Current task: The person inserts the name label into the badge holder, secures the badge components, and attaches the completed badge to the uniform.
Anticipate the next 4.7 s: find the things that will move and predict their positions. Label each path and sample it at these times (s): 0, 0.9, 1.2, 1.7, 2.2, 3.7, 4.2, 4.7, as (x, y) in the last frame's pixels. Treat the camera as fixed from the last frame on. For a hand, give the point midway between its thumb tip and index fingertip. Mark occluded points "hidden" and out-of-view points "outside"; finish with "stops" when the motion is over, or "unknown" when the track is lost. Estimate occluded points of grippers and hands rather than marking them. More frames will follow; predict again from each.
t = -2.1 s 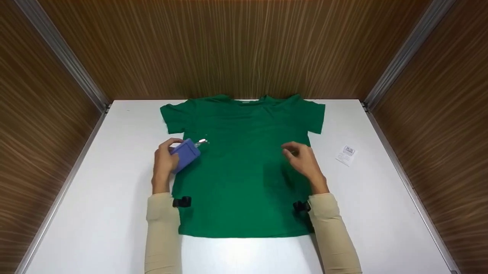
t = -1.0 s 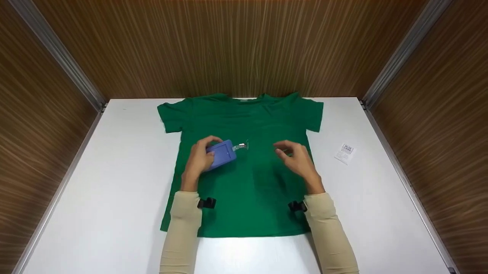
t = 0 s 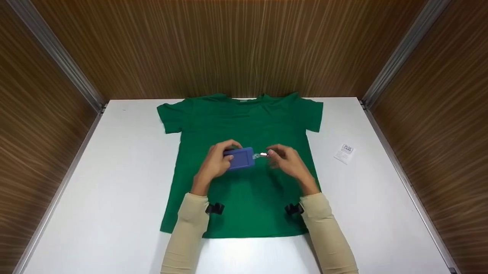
blue badge holder: (238, 158) (239, 158) (240, 158) (241, 157) (243, 155) (249, 156) stops
left hand: (241, 150) (242, 152) (242, 152) (243, 153) (244, 154) (256, 151) (261, 153) (263, 152)
right hand: (271, 149) (268, 156) (267, 160) (267, 158) (268, 153) (266, 156) stops

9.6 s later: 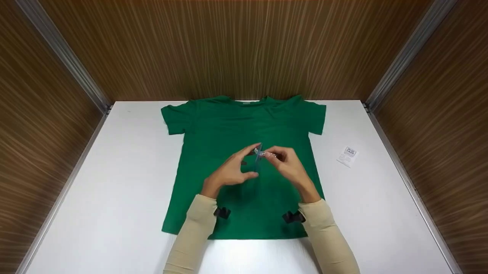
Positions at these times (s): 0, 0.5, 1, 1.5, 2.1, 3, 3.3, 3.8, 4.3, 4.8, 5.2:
left hand: (264, 156) (264, 158) (264, 156) (261, 154) (258, 154) (257, 157) stops
right hand: (267, 153) (268, 153) (271, 152) (276, 149) (274, 151) (274, 154) (275, 155) (275, 154) (276, 154) (277, 152) (280, 152)

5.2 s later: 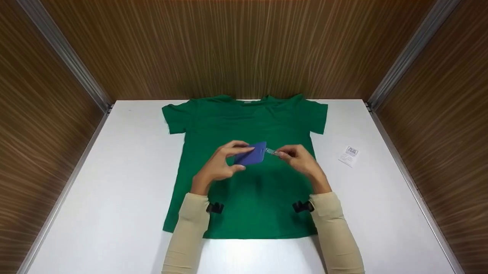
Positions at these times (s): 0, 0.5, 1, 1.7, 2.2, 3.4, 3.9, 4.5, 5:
metal badge clip with clear strap: (275, 152) (280, 148) (284, 145) (290, 142) stops
right hand: (281, 151) (286, 147) (290, 143) (296, 140) stops

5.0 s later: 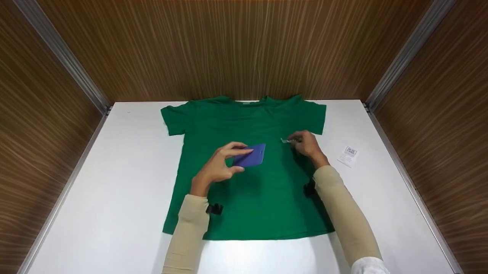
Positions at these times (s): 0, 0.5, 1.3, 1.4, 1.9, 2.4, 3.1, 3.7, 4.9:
blue badge holder: (249, 155) (248, 156) (250, 156) (250, 156) (249, 157) (250, 156) (252, 157) (253, 157) (259, 163)
right hand: (294, 139) (292, 140) (289, 146) (289, 147) (289, 148) (286, 148) (278, 149) (274, 151) (271, 153)

